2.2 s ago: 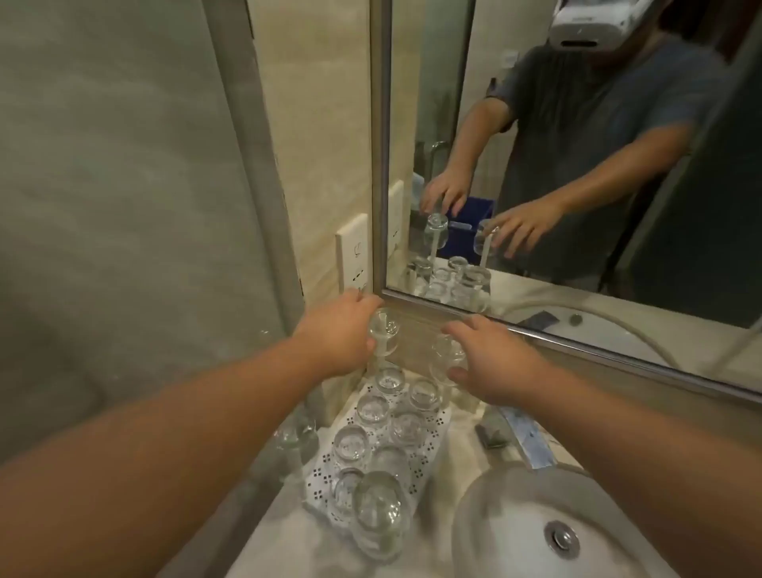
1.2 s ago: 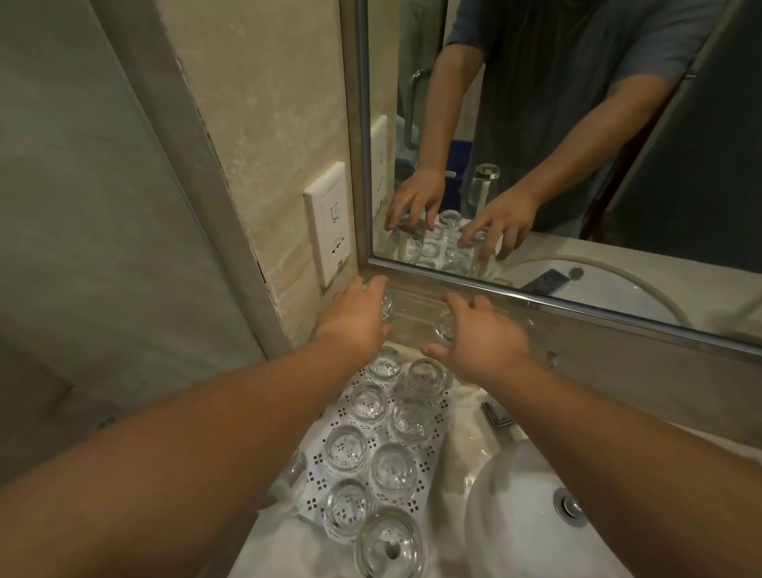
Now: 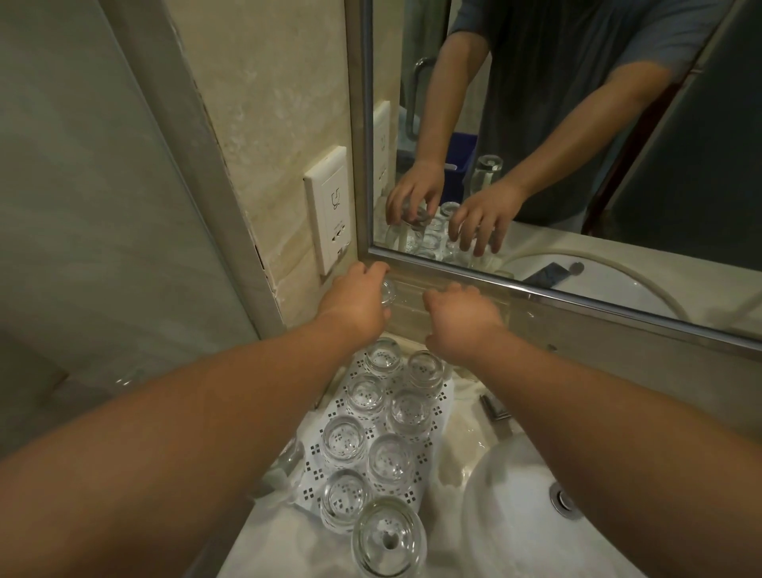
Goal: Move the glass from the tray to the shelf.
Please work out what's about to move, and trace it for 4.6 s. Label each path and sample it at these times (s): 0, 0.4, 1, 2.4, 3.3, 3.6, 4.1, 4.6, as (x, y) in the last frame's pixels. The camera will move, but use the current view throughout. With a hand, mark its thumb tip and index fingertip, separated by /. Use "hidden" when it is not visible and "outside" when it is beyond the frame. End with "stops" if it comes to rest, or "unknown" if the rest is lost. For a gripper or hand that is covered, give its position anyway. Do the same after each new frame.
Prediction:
clear drinking glass: hidden (459, 342) (462, 315) (606, 292) outside outside outside outside
left hand: (388, 306)/(384, 262) (390, 306)/(385, 258) (392, 311)/(392, 256) (700, 272)/(680, 304) outside outside outside outside
right hand: (437, 335)/(430, 306) (425, 329)/(436, 298) (435, 325)/(445, 293) (689, 271)/(669, 285) outside outside outside outside

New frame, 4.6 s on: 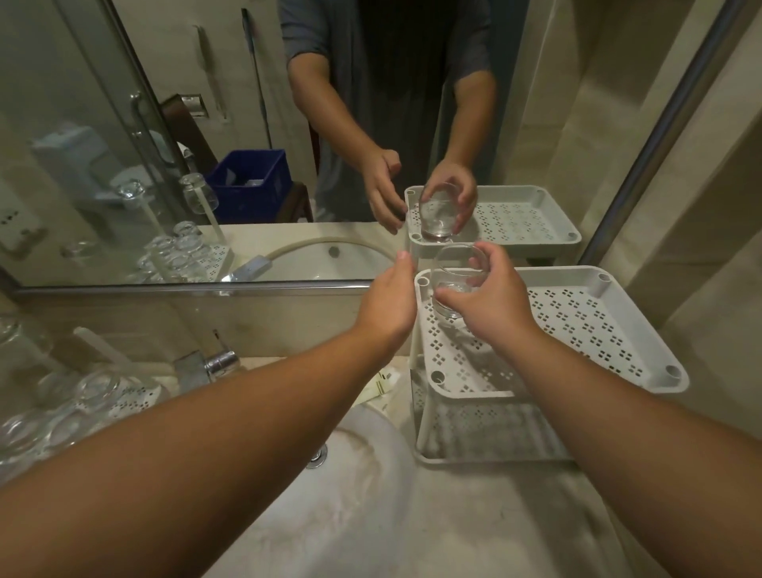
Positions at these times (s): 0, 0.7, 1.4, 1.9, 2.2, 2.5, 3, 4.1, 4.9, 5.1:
clear drinking glass: (17, 342) (17, 342) (17, 342) (17, 342) (17, 342) (17, 342) (17, 342) (0, 336) outside outside
left hand: (400, 248)/(432, 271) (413, 267)/(429, 288) (410, 277)/(413, 273) (315, 258)/(318, 247) (148, 253)/(158, 240) outside outside outside outside outside
right hand: (433, 288)/(473, 240) (430, 289)/(465, 245) (436, 282)/(482, 230) (338, 276)/(363, 216) (189, 287)/(202, 223) (34, 316)/(35, 246) outside outside outside outside

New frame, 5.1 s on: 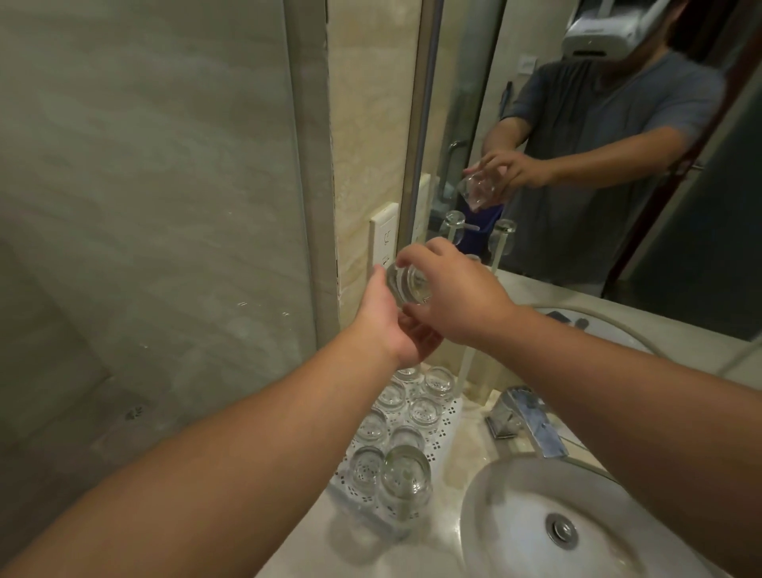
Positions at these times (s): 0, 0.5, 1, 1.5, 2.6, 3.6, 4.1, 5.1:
clear drinking glass: (407, 284) (416, 257) (467, 257) (637, 303) outside outside outside outside
left hand: (387, 255)/(441, 300) (425, 234)/(430, 256) (491, 271)/(452, 227) (680, 309)/(628, 261) outside outside outside outside
right hand: (404, 305)/(398, 261) (419, 285)/(430, 249) (446, 286)/(488, 219) (616, 317)/(669, 256) outside outside outside outside

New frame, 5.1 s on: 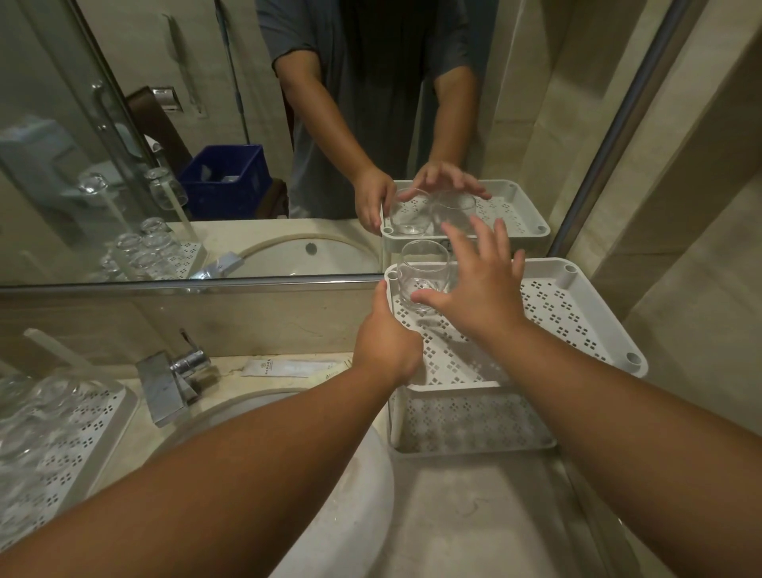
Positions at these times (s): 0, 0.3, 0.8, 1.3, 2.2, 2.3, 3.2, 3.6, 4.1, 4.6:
left hand: (402, 339)/(383, 276) (401, 340)/(381, 277) (402, 336)/(379, 277) (351, 307)/(327, 278) outside outside outside outside outside outside
right hand: (408, 290)/(448, 220) (402, 286)/(445, 233) (402, 287)/(445, 226) (364, 284)/(400, 222) outside outside outside outside outside outside

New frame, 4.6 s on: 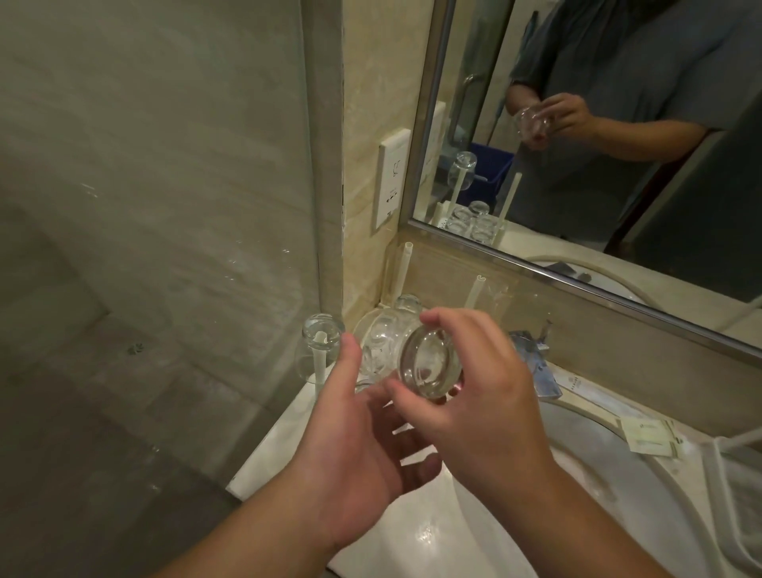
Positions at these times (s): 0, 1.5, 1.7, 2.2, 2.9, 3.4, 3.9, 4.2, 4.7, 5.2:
clear drinking glass: (408, 354) (491, 354) (574, 373) outside outside outside outside outside outside outside
left hand: (357, 332)/(440, 382) (530, 411)/(488, 307) (613, 434)/(571, 324) outside outside outside outside outside outside outside
right hand: (390, 379)/(416, 321) (442, 400)/(509, 309) (507, 414)/(588, 328) outside outside outside outside outside outside outside

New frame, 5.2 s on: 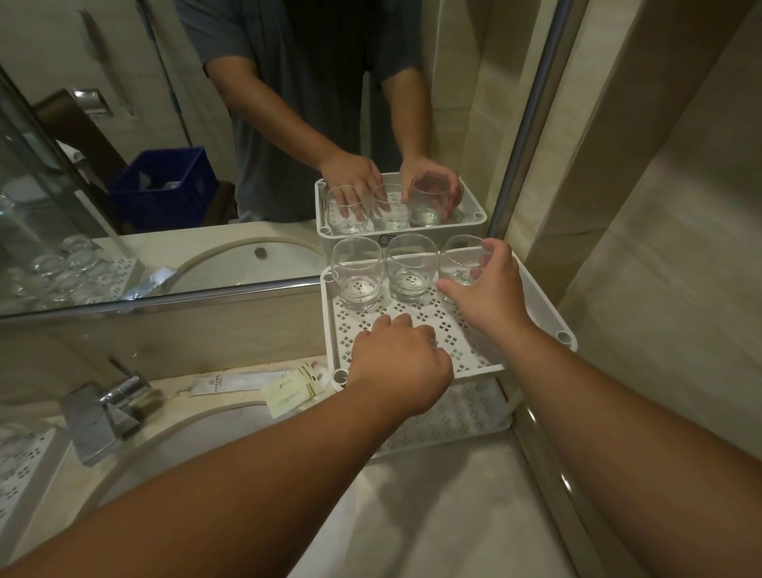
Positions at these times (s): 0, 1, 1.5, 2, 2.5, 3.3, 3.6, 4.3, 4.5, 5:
clear drinking glass: (464, 269) (463, 262) (462, 261) (463, 261) (463, 261) (442, 262) (442, 262) hidden hidden hidden
left hand: (435, 343)/(427, 343) (435, 344)/(425, 342) (434, 344)/(425, 342) (435, 345)/(424, 343) (436, 345)/(425, 344) (358, 298)/(363, 272) (148, 306)/(159, 271) outside outside outside
right hand: (435, 279)/(483, 238) (434, 273)/(478, 232) (432, 272)/(478, 231) (432, 272)/(478, 232) (433, 275)/(482, 229) (381, 265)/(432, 202) (174, 278)/(200, 203) outside outside outside

